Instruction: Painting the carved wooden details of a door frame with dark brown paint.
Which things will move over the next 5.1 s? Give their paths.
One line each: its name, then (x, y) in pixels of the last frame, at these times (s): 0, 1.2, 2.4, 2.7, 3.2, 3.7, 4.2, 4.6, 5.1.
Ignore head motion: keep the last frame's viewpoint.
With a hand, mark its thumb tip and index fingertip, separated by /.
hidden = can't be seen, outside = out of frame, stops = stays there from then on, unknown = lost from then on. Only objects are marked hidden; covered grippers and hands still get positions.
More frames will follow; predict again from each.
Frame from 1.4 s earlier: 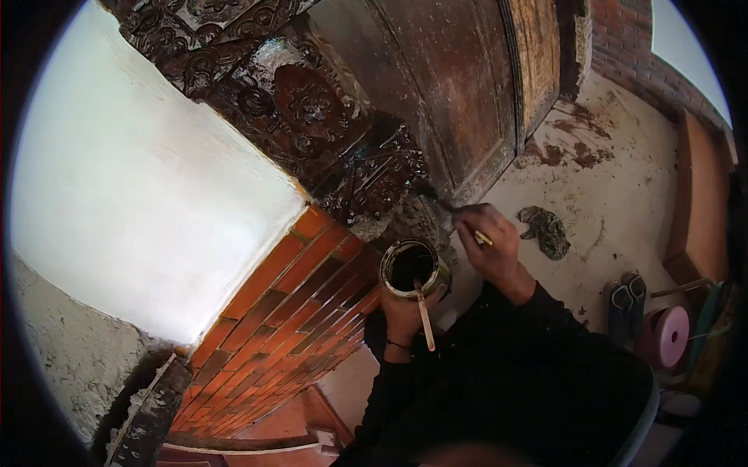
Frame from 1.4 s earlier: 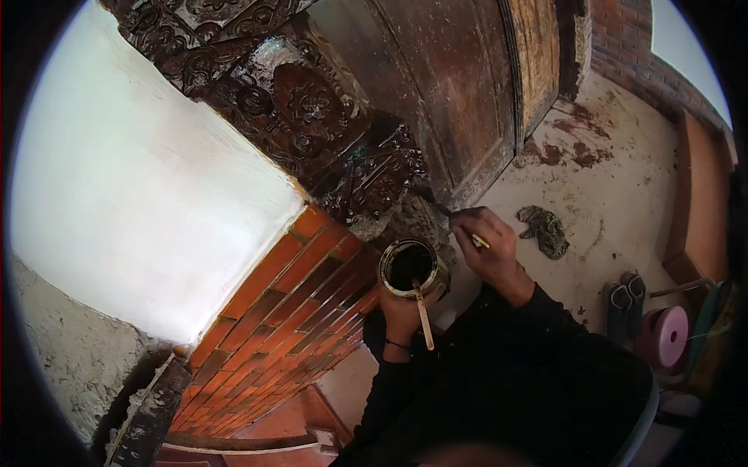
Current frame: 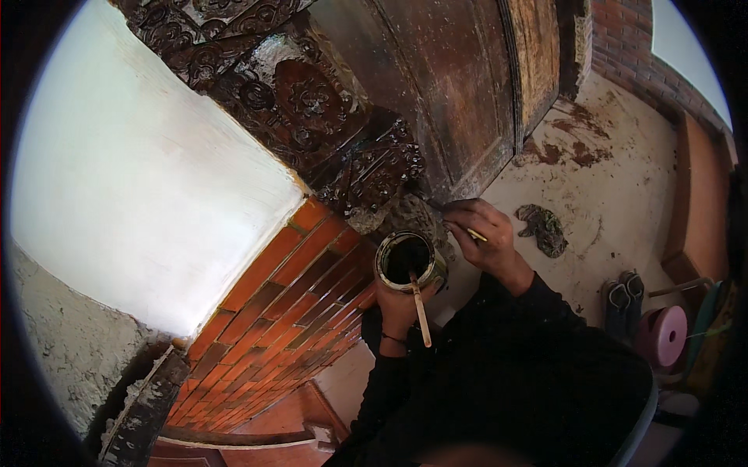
open metal paint can with wooden stir stick: (407, 262) (407, 264) (392, 273) (391, 274) (387, 274) (388, 276) (392, 271) (393, 272) (405, 269)
paintbrush with yellow-tipped handle: (449, 216) (450, 205) (446, 223) (448, 220) (438, 223) (458, 204) (452, 200) (458, 183) (445, 223)
left hand: (433, 281)/(394, 250) (434, 282)/(394, 249) (416, 293)/(383, 266) (408, 288)/(398, 277) (397, 292)/(397, 279) (410, 294)/(379, 272) (414, 292)/(380, 268) (416, 293)/(383, 268) (435, 286)/(392, 254)
right hand: (455, 219)/(452, 211) (452, 212)/(450, 204) (454, 220)/(451, 211) (449, 218)/(448, 211) (440, 231)/(439, 221) (448, 213)/(449, 203) (448, 207)/(449, 198) (460, 195)/(461, 183) (451, 232)/(450, 221)

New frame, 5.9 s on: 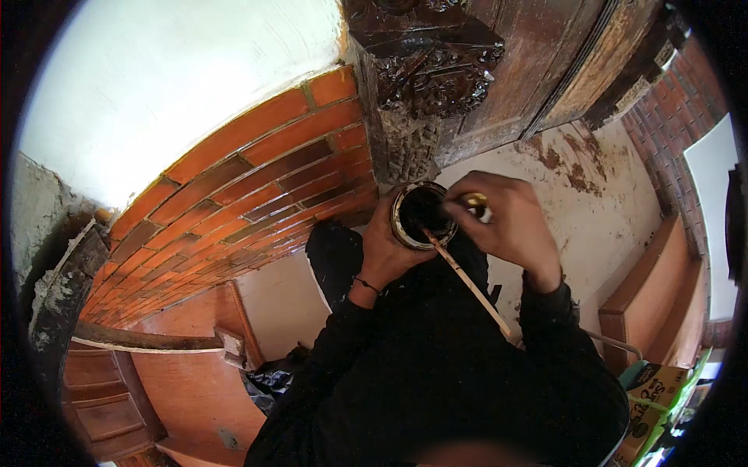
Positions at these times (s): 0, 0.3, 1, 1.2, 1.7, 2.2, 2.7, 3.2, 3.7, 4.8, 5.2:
open metal paint can with wooden stir stick: (423, 216) (418, 209) (403, 177) (407, 175) (402, 173) (407, 168) (409, 162) (402, 162) (403, 165) (403, 158) (398, 163)
paintbrush with yellow-tipped handle: (451, 205) (459, 195) (450, 161) (454, 154) (429, 159) (435, 166) (439, 165) (422, 161) (429, 158) (446, 157) (433, 169)
left hand: (443, 245)/(406, 186) (441, 238)/(402, 182) (427, 207)/(387, 160) (431, 205)/(393, 159) (430, 201)/(393, 154) (431, 195)/(393, 146) (432, 188)/(394, 141) (426, 192)/(388, 141) stops
right hand: (456, 207)/(458, 197) (459, 200)/(459, 189) (463, 184)/(461, 172) (463, 181)/(460, 169) (449, 190)/(444, 180) (450, 194)/(441, 182) (454, 190)/(448, 178) (441, 194)/(425, 173) (443, 183)/(428, 171) (452, 180)/(447, 173) (438, 190)/(434, 175)

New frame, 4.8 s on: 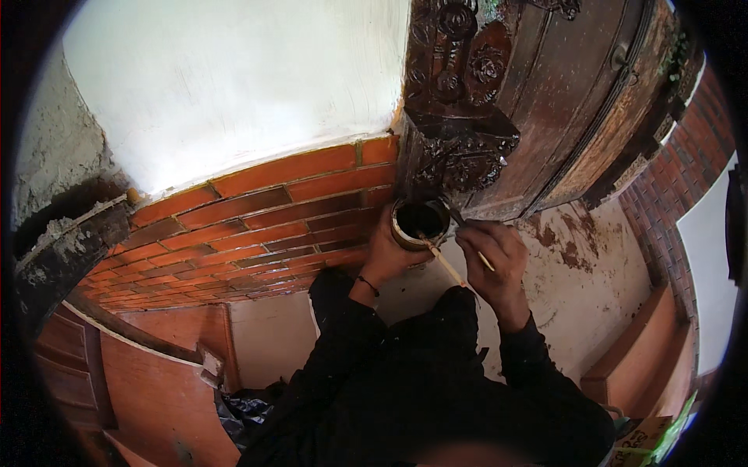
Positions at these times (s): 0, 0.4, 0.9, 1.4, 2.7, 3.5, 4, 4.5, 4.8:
open metal paint can with wooden stir stick: (420, 222) (414, 226) (410, 228) (406, 228) (413, 229) (412, 226) (419, 222) (432, 228) (435, 230)
paintbrush with yellow-tipped handle: (460, 224) (448, 233) (457, 232) (443, 228) (458, 235) (453, 229) (467, 236) (458, 239) (466, 242)
left hand: (434, 252)/(408, 203) (430, 254)/(406, 206) (426, 256)/(404, 209) (423, 257)/(404, 208) (426, 257)/(407, 209) (431, 258)/(410, 208) (434, 249)/(412, 202) (449, 257)/(427, 210) (453, 260)/(429, 213)
right hand: (462, 244)/(461, 238) (449, 251)/(449, 238) (451, 246)/(454, 234) (446, 251)/(448, 237) (456, 261)/(455, 245) (448, 261)/(451, 238) (467, 251)/(467, 238) (469, 261)/(465, 245) (476, 256)/(475, 241)

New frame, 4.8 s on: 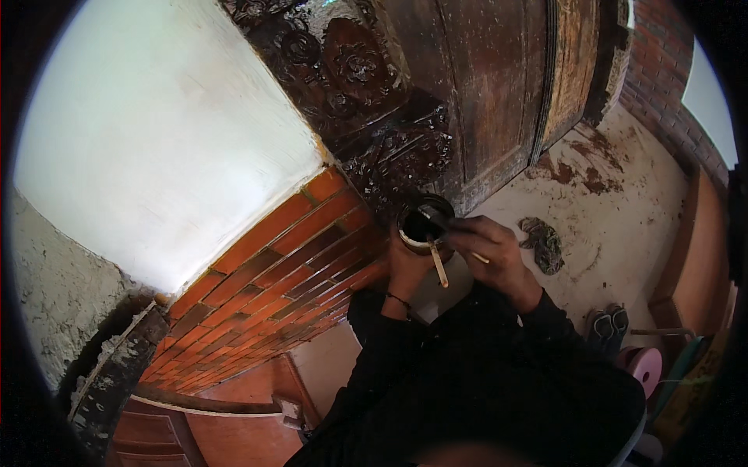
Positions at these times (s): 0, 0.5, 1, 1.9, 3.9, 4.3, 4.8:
open metal paint can with wooden stir stick: (424, 224) (427, 222) (417, 240) (396, 261) (405, 258) (407, 255) (386, 273)
paintbrush with yellow-tipped handle: (448, 229) (458, 228) (453, 227) (423, 227) (391, 238) (425, 235) (459, 226)
left hand: (453, 246)/(414, 210) (456, 243)/(415, 207) (445, 260)/(412, 224) (431, 285)/(407, 253) (443, 281)/(419, 240) (436, 277)/(402, 239) (402, 292)/(389, 270)
right hand: (466, 237)/(455, 225) (467, 229)/(459, 220) (463, 229)/(460, 220) (432, 253)/(422, 234) (400, 267)/(390, 250) (437, 251)/(430, 242) (455, 240)/(453, 231)

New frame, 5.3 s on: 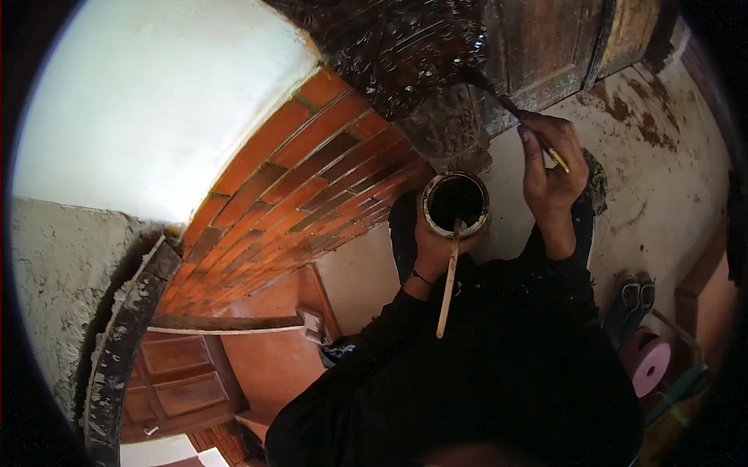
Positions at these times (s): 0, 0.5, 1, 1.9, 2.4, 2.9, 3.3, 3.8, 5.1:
open metal paint can with wooden stir stick: (456, 204) (467, 219) (417, 215) (437, 178) (440, 157) (437, 155) (442, 157) (451, 163) (446, 176)
paintbrush with yellow-tipped handle: (520, 117) (521, 109) (473, 158) (517, 117) (540, 86) (562, 19) (475, 109) (472, 130) (523, 162)
left hand: (483, 233)/(440, 181) (496, 244)/(450, 196) (444, 238)/(413, 210) (454, 190)/(437, 162) (469, 181)/(428, 138) (471, 182)/(419, 132) (478, 189)/(427, 137) (480, 193)/(424, 140) (461, 216)/(428, 151)
right hand: (521, 133)/(522, 122) (531, 126)/(530, 112) (499, 174)/(496, 166) (518, 139)/(523, 126) (541, 113)/(543, 99) (579, 35)/(577, 21) (496, 111)/(486, 94) (478, 133)/(468, 119) (546, 157)/(546, 152)

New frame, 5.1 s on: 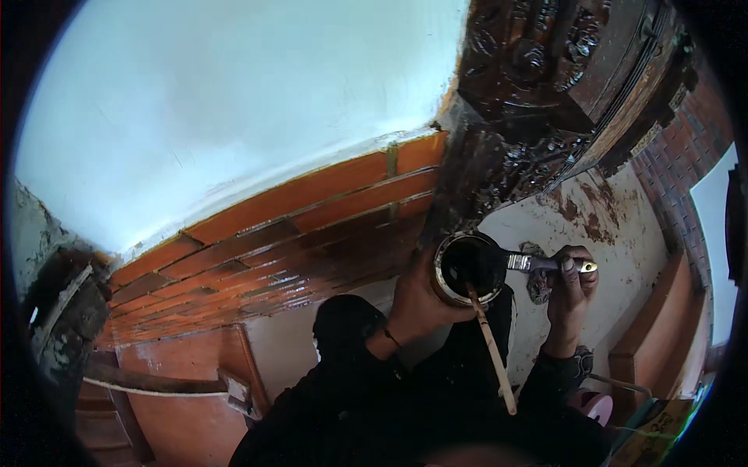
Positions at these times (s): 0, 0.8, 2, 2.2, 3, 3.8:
open metal paint can with wooden stir stick: (469, 269) (472, 273) (481, 273) (491, 277) (487, 276) (485, 275)
paintbrush with yellow-tipped handle: (542, 264) (528, 284) (459, 199) (492, 139) (456, 173) (448, 167)
left hand: (479, 308)/(452, 240) (477, 313)/(467, 244) (478, 314)/(477, 241) (482, 315)/(484, 246) (477, 315)/(478, 245) (478, 315)/(477, 245)
right hand: (565, 262)/(562, 258) (557, 303)/(558, 291) (462, 176)/(455, 175) (475, 148)/(473, 156) (445, 170)/(443, 172) (438, 143)/(449, 152)

